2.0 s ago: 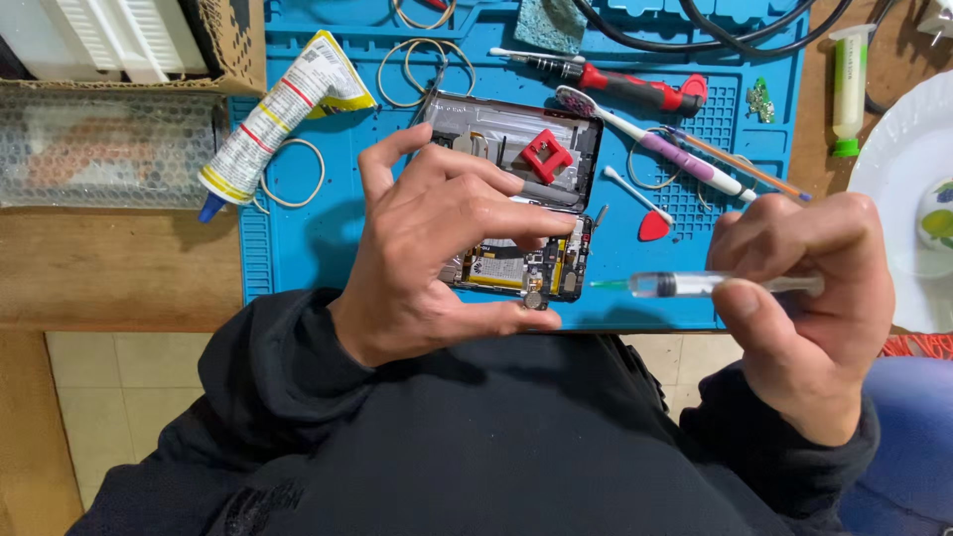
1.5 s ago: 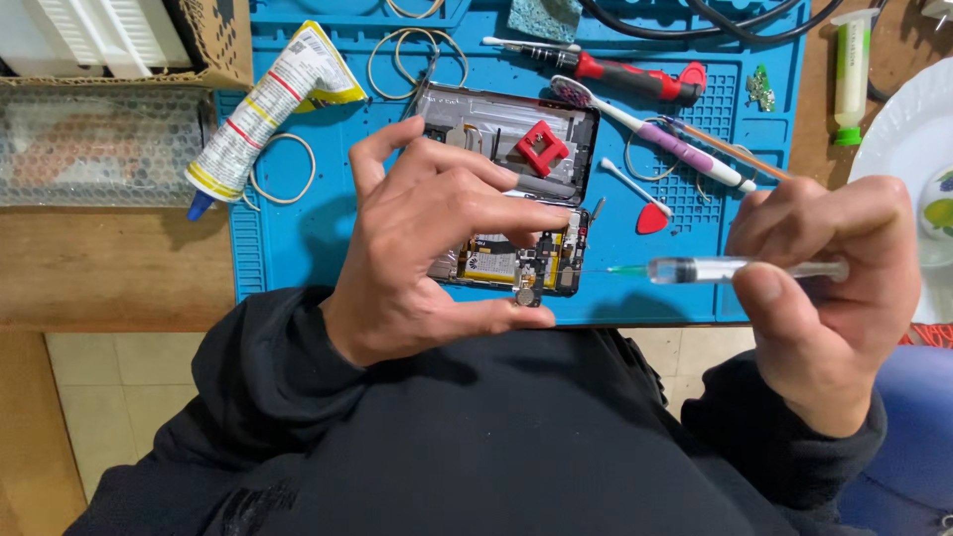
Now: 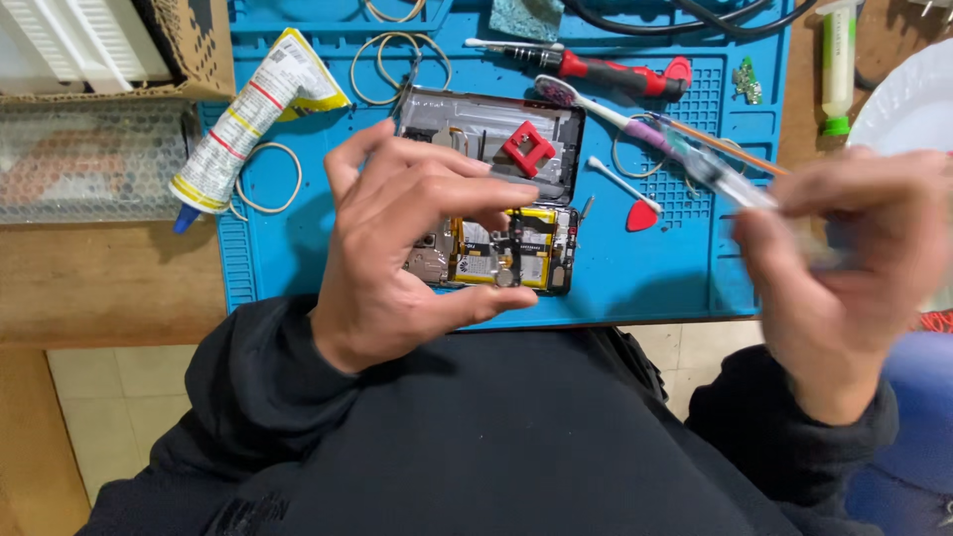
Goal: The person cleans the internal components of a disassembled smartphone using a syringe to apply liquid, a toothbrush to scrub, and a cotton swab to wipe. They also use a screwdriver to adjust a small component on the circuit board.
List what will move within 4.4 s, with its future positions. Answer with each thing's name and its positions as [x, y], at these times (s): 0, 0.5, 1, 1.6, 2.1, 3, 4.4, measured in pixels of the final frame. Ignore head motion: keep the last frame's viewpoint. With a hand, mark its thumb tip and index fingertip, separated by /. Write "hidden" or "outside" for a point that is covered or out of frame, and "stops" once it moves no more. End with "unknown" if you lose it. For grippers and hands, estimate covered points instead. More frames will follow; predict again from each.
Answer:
clear syringe with green needle hub: [737, 188] [658, 173] [646, 175] stops
purple and white toothbrush: [639, 130] [639, 130] [673, 128] [636, 229] [645, 237] [626, 288] [614, 282]
left hand: [537, 300]/[522, 198] [530, 295]/[511, 190] [524, 294]/[511, 190] [522, 312]/[503, 203] [524, 313]/[514, 205] [533, 315]/[533, 224] [527, 303]/[523, 216]
right hand: [741, 197]/[805, 199] [678, 157]/[692, 144] [708, 151]/[723, 140] [661, 246]/[688, 219] [664, 252]/[701, 234] [648, 310]/[667, 271] [635, 297]/[649, 260]

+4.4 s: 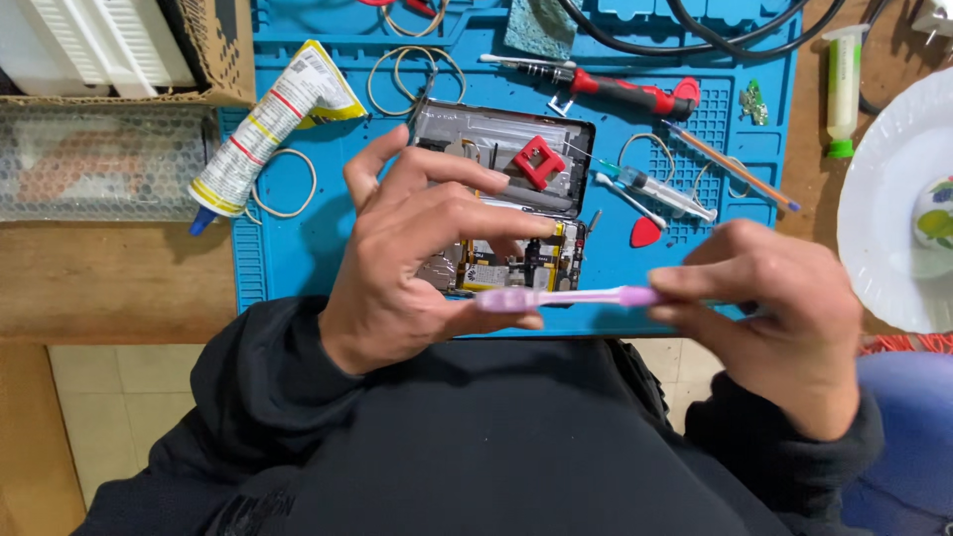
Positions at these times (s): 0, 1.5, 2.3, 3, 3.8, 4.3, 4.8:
purple and white toothbrush: [627, 296] [638, 310] [663, 272] [725, 175] [690, 160] stops
white cotton swab: [631, 201] [631, 201] [631, 201] [631, 201] [625, 206] [649, 196] [581, 275]
right hand: [645, 312]/[660, 275] [655, 329]/[675, 294] [680, 287]/[708, 253] [724, 188]/[751, 203] [666, 196]/[686, 226] [653, 224]/[682, 222] [593, 278]/[609, 278]

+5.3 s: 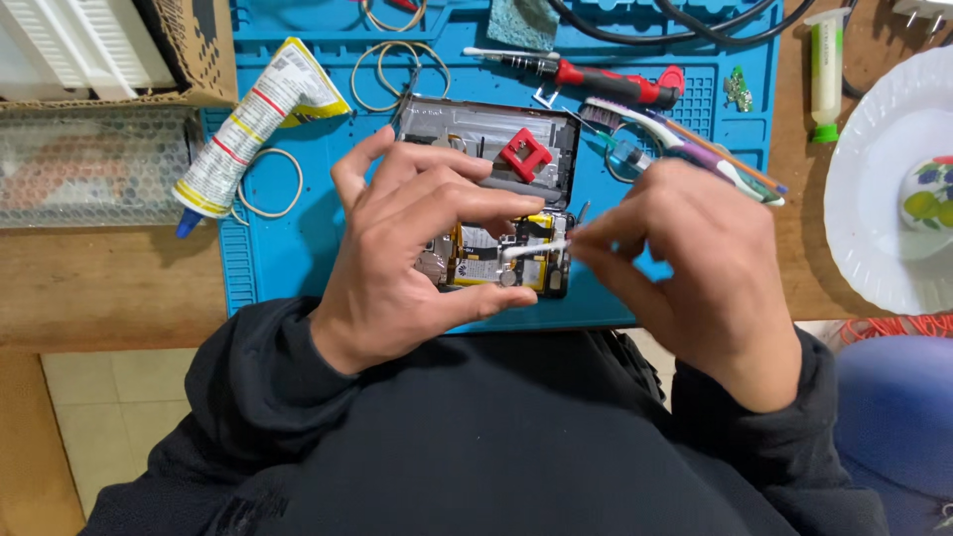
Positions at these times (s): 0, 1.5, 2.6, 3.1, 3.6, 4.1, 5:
white cotton swab: [560, 246] [555, 271] [568, 303] [618, 225] [580, 254] [564, 268] [608, 230]
small black circuit board: [514, 252] [513, 258] [525, 268] [518, 270] [518, 264] stops
left hand: [541, 299]/[530, 214] [542, 304]/[531, 220] [543, 317]/[543, 229] [543, 317]/[535, 228] [542, 312]/[536, 224] [540, 314]/[534, 222] [536, 311]/[527, 217]
right hand: [571, 239]/[589, 239] [561, 271]/[582, 276] [560, 308]/[594, 311] [621, 231]/[628, 215] [592, 258]/[589, 259] [567, 271]/[575, 250] [593, 271]/[598, 267]

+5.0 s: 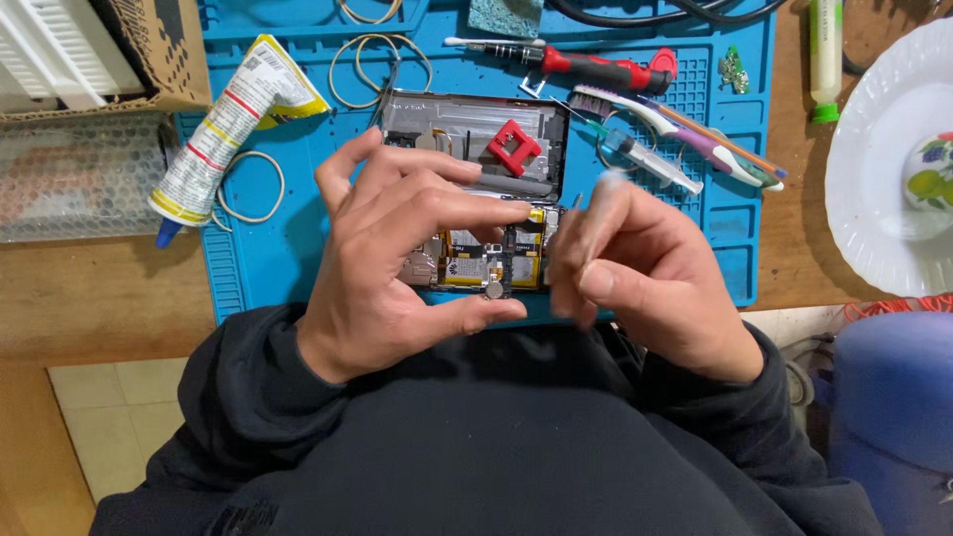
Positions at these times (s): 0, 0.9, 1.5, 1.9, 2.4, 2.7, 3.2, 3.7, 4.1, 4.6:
white cotton swab: [596, 231] [544, 272] [546, 280] [551, 257] [596, 217] [623, 214] [630, 223] stops
right hand: [583, 271]/[590, 266] [572, 266]/[581, 255] [571, 272]/[582, 267] [578, 252]/[591, 245] [617, 211]/[625, 227] [628, 214]/[648, 217] [651, 170]/[688, 195] [676, 180]/[687, 171] [687, 167]/[705, 151] [707, 138]/[713, 131]

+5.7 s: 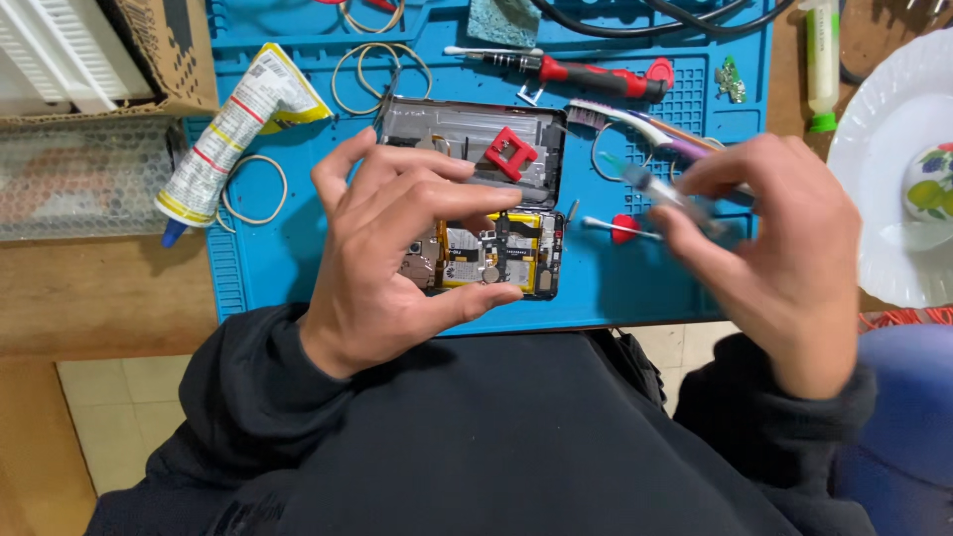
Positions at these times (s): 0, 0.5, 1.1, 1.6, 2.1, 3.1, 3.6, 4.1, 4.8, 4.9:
clear syringe with green needle hub: [673, 201] [665, 268] [651, 272] [656, 271] [663, 261] [639, 249] [681, 233] [688, 193] [613, 216] [613, 216]
small black circuit board: [496, 247] [497, 258] [496, 265] [498, 267] [502, 270] [502, 266] [501, 263] [500, 254] stops
left hand: [521, 294]/[510, 203] [521, 313]/[510, 216] [515, 324]/[508, 222] [517, 326]/[507, 220] [527, 322]/[515, 223] [527, 316]/[516, 221] [526, 315]/[517, 222] [526, 301]/[511, 211] stops
right hand: [656, 206]/[691, 195] [705, 272]/[735, 246] [694, 277]/[728, 251] [697, 270]/[739, 247] [713, 260]/[756, 241] [691, 251]/[733, 231] [720, 234]/[773, 219] [670, 202]/[714, 197] [684, 155]/[699, 145] [683, 152]/[701, 148]

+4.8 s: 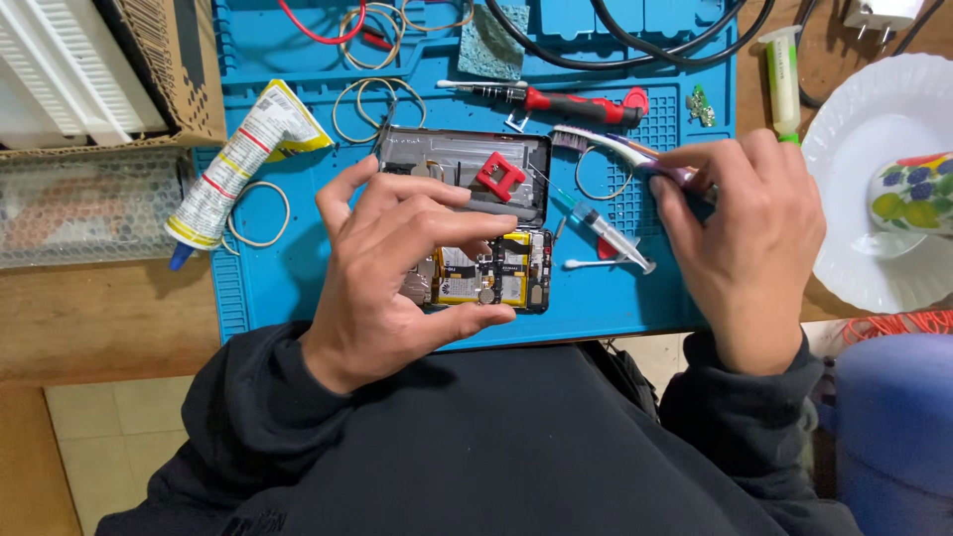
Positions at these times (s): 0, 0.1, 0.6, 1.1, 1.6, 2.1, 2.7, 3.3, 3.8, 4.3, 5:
purple and white toothbrush: [657, 165] [656, 169] [625, 250] [592, 265] [591, 250] [600, 261] [602, 256] [618, 246] stops
right hand: [661, 176]/[673, 166] [660, 174]/[675, 170] [631, 264]/[646, 251] [560, 272]/[571, 258] [570, 252]/[584, 244] [570, 261]/[587, 257] [571, 254]/[585, 240] [588, 240]/[603, 228] [594, 241]/[601, 228] [594, 244]/[599, 231] [593, 247]/[608, 232]

